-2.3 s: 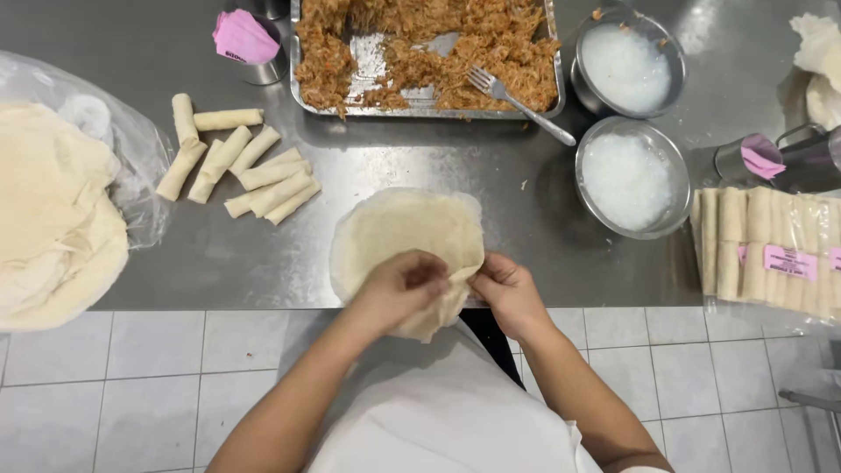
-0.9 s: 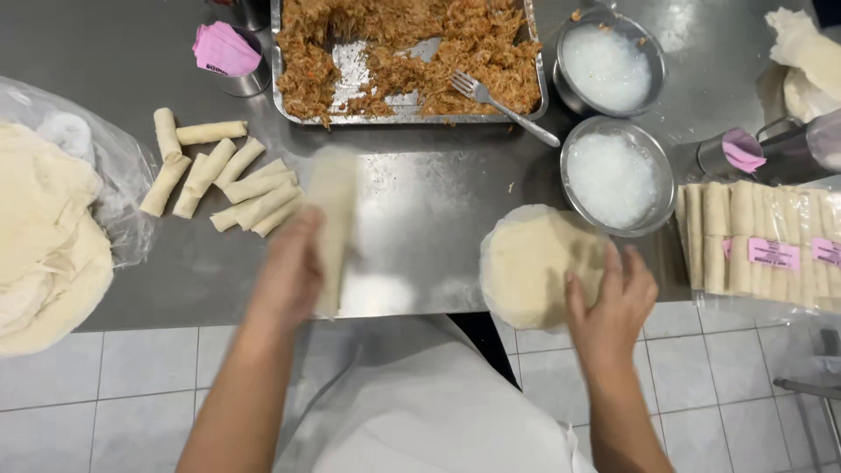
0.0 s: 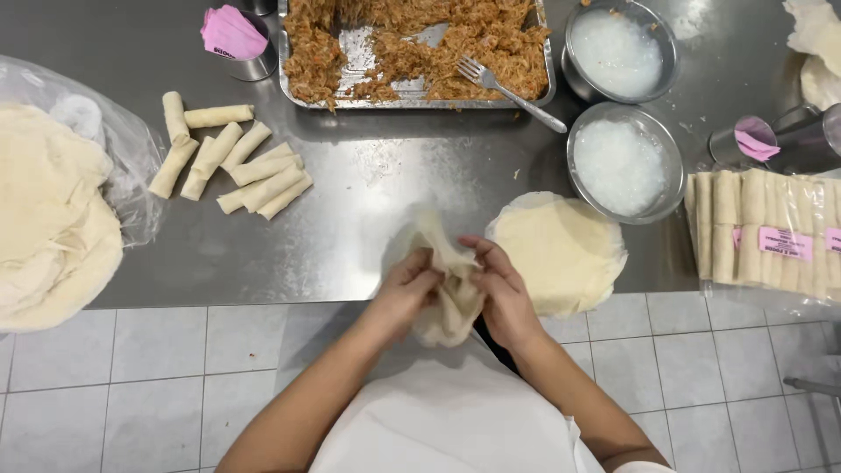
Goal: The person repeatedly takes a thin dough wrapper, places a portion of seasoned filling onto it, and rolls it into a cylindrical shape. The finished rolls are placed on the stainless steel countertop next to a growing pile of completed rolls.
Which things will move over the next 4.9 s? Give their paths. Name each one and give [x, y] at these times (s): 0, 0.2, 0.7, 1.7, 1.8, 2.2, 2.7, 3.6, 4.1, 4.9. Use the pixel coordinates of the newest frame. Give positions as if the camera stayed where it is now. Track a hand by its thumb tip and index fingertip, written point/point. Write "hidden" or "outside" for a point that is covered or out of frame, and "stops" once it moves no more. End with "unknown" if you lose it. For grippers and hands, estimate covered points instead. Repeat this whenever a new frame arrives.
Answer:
metal fork: [506, 92] [506, 92] [506, 92] [506, 92] [506, 92] [502, 89] [443, 68] [433, 245] [488, 93] [494, 93]
thin dough wrapper / spring roll: [447, 279] [449, 264] [420, 249] [374, 239] [373, 237] [374, 238] [373, 234] [364, 240] [369, 243] [366, 228]
left hand: [439, 272]/[446, 261] [401, 253]/[415, 243] [362, 222]/[365, 221] [333, 330]/[306, 293] [363, 325]/[372, 300] [383, 262]/[381, 239] [392, 307]/[428, 259] [380, 297]/[379, 286] [387, 299]/[387, 294] [350, 256]/[339, 250]
right hand: [473, 273]/[465, 236] [496, 252]/[497, 234] [578, 239]/[583, 228] [457, 250]/[439, 260] [444, 267]/[424, 267] [517, 112]/[530, 91] [453, 76]/[443, 74] [474, 248]/[448, 245] [512, 109]/[498, 97] [400, 242]/[387, 240]

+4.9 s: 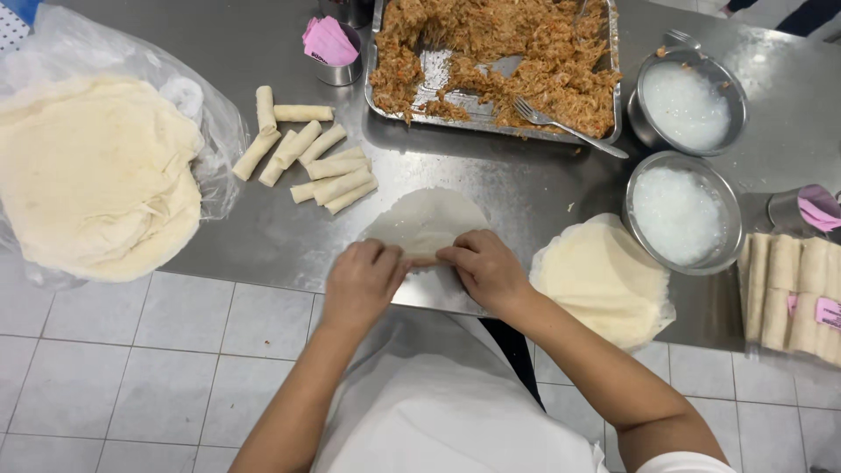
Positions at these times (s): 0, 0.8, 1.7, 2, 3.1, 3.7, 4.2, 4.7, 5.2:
thin dough wrapper / spring roll: [424, 236] [443, 232] [436, 236] [434, 237] [443, 224] [434, 262] [430, 272] [424, 265] [425, 255]
left hand: [407, 261]/[396, 253] [429, 259]/[433, 253] [427, 264]/[434, 256] [424, 261]/[428, 245] [430, 234]/[454, 212] [433, 288]/[450, 274] [422, 287]/[433, 277] [414, 269]/[417, 254] [413, 254]/[407, 250]
right hand: [454, 255]/[442, 251] [452, 261]/[451, 246] [446, 262]/[451, 224] [454, 263]/[463, 212] [666, 224]/[687, 218] [480, 272]/[443, 246] [456, 239]/[425, 217] [435, 282]/[429, 265] [460, 288]/[445, 256]

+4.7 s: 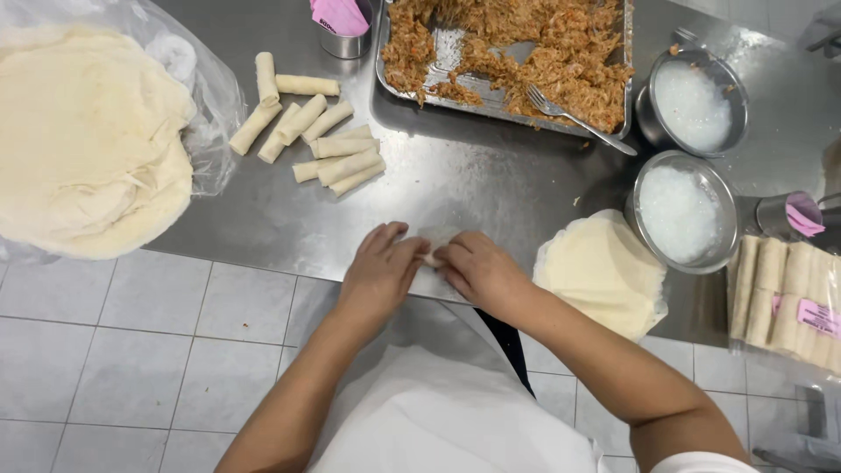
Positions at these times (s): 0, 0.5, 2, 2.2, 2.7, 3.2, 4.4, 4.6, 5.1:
thin dough wrapper / spring roll: [432, 252] [436, 243] [322, 126] stops
thin dough wrapper / spring roll: hidden hidden [536, 301] [485, 265] [461, 249] [480, 260] [452, 279] [458, 216] [454, 235]
left hand: [422, 256]/[425, 241] [421, 241]/[415, 237] [523, 302]/[502, 221] [465, 258]/[463, 223] [503, 317]/[508, 290] [474, 266]/[480, 258] [482, 237]/[486, 228] [438, 177]/[441, 164] [445, 280]/[439, 271]
right hand: [441, 271]/[435, 253] [469, 277]/[455, 245] [576, 298]/[559, 275] [585, 243]/[533, 237] [511, 299]/[520, 266] [533, 299]/[542, 268] [505, 272]/[503, 245] [513, 212]/[512, 197] [527, 241]/[512, 255]

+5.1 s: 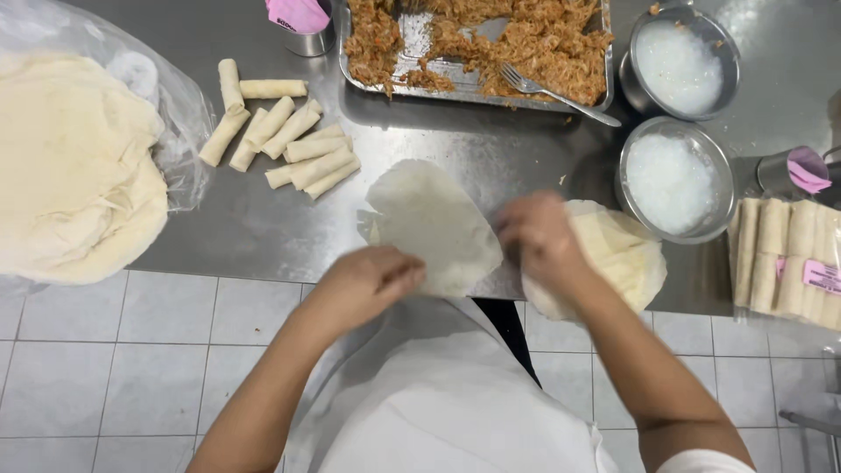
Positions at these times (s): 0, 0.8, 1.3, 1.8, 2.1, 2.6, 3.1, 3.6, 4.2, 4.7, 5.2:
metal fork: [559, 97] [521, 50] [516, 74] [503, 249] [493, 259] [497, 167] [547, 111] stops
thin dough wrapper / spring roll: [431, 229] [429, 230] [427, 233] [421, 231] [423, 228] [425, 234] [418, 196] [416, 212] [427, 207] [415, 209] [411, 198]
left hand: [424, 276]/[420, 266] [422, 288]/[442, 269] [410, 297]/[421, 287] [420, 288]/[416, 286] [415, 268]/[414, 268] [421, 302]/[424, 298] [409, 212]/[416, 190] [393, 264]/[378, 244] [429, 250]/[427, 234] [414, 245]/[412, 243] [401, 208]/[398, 204]
right hand: [504, 229]/[493, 244] [523, 72]/[510, 61] [520, 82]/[507, 72] [532, 253]/[510, 249] [507, 270]/[487, 263] [522, 190]/[510, 182] [415, 236]/[425, 229] [433, 244]/[422, 241] [477, 233]/[467, 224] [429, 248]/[422, 215] [432, 229]/[418, 198]

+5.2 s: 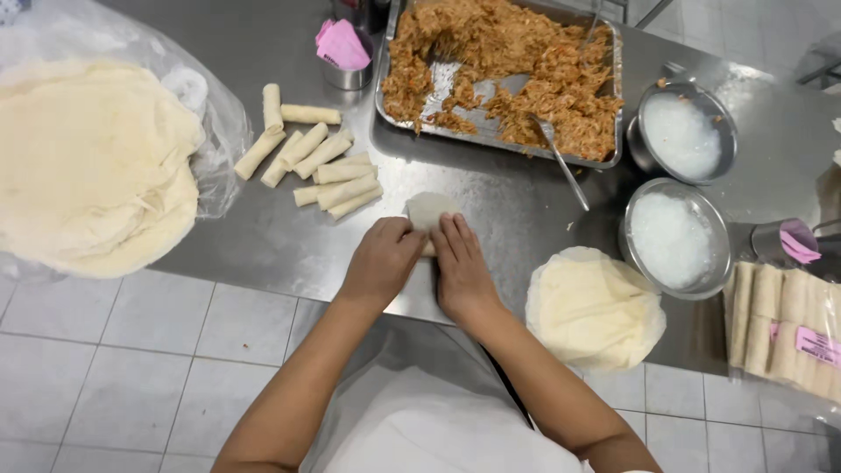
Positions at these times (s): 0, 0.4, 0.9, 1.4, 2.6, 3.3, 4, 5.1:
thin dough wrapper / spring roll: [430, 230] [442, 229] [437, 272] [436, 273] [430, 265] [453, 240] hidden [289, 231]
thin dough wrapper / spring roll: hidden hidden hidden hidden hidden hidden [586, 310] [417, 259]
left hand: [420, 239]/[418, 235] [438, 255]/[444, 197] [433, 293]/[451, 289] [437, 291]/[447, 282] [419, 266]/[412, 262] [464, 280]/[462, 235] [391, 185]/[376, 137] [392, 215]/[397, 200]
right hand: [446, 261]/[435, 230] [650, 236]/[679, 223] [526, 284]/[508, 236] [459, 256]/[426, 228] [460, 290]/[446, 265] [482, 282]/[483, 246] [640, 310]/[646, 303] [454, 234]/[452, 218]

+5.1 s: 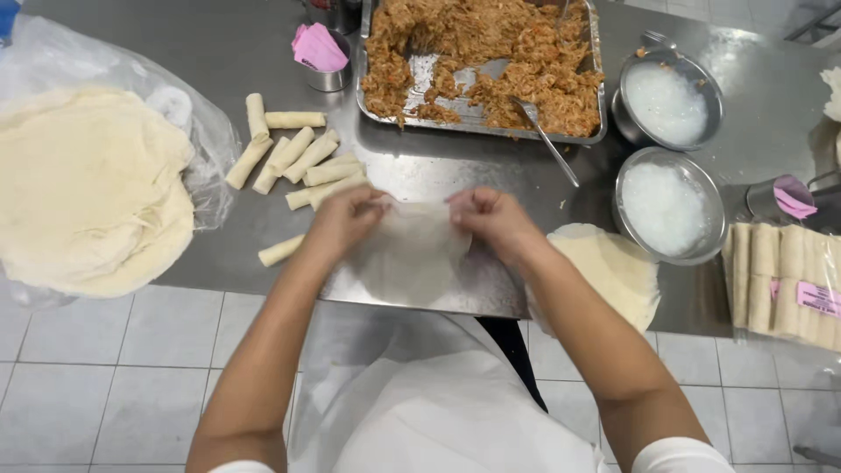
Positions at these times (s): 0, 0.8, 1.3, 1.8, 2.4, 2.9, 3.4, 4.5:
metal fork: [549, 145] [545, 137] [492, 107] [478, 101] [491, 259] [506, 155] [536, 121] [536, 121]
thin dough wrapper / spring roll: [414, 250] [433, 252] [431, 252] [430, 260] [431, 254] [431, 252] [419, 232] [428, 226]
left hand: [386, 209]/[389, 194] [431, 305]/[456, 286] [440, 308]/[448, 290] [441, 310]/[440, 308] [439, 319]/[441, 314] [441, 310]/[442, 306] [430, 256]/[434, 237] [433, 266]/[436, 255]
right hand: [448, 222]/[445, 206] [543, 163]/[552, 139] [494, 114]/[499, 113] [499, 112]/[483, 103] [528, 262]/[507, 256] [538, 174]/[523, 165] [437, 263]/[440, 253] [445, 253]/[432, 246]

